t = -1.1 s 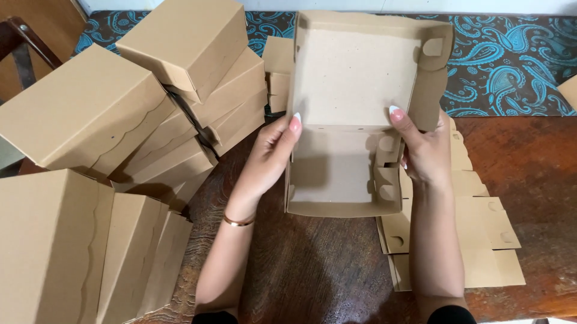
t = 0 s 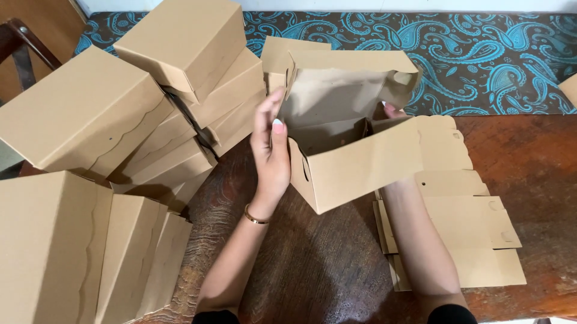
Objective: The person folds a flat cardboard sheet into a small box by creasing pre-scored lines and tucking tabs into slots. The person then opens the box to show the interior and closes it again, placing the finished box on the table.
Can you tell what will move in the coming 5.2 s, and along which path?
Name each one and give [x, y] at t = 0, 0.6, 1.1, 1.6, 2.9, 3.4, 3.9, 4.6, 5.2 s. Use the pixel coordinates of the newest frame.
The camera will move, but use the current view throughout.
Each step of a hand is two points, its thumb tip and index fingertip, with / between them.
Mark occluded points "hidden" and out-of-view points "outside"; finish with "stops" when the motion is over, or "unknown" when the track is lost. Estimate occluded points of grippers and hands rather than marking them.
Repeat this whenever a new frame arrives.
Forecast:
small brown cardboard box: [350, 128] [353, 123] [366, 144] [351, 127] [342, 118] [342, 133] [351, 138] [345, 137] [366, 138]
left hand: [274, 123]/[277, 95] [326, 164]/[276, 78] [347, 235]/[312, 102] [342, 190]/[286, 99] [303, 174]/[270, 114] [293, 137]/[277, 101] [298, 131]/[294, 107] [312, 148]/[273, 84] [354, 183]/[323, 111]
right hand: [395, 110]/[395, 97] [389, 139]/[388, 127] [394, 144]/[393, 133] [392, 146]/[390, 135] [383, 118]/[378, 103] [419, 110]/[423, 77] [431, 111]/[416, 88] [402, 151]/[400, 96] [402, 158]/[402, 105]

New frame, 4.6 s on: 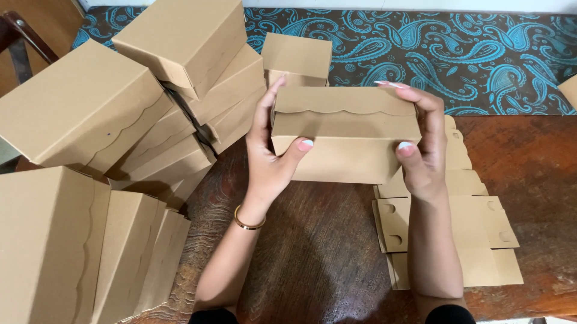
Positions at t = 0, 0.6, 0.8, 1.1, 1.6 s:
small brown cardboard box: [345, 132] [366, 134] [384, 50] [318, 38] [298, 41]
left hand: [313, 142]/[274, 78] [354, 178]/[324, 106] [341, 206]/[316, 150] [336, 240]/[322, 193] [334, 239]/[322, 194]
right hand: [402, 146]/[400, 91] [402, 154]/[403, 101] [407, 91]/[439, 41] [351, 73]/[361, 33] [329, 73]/[338, 21]

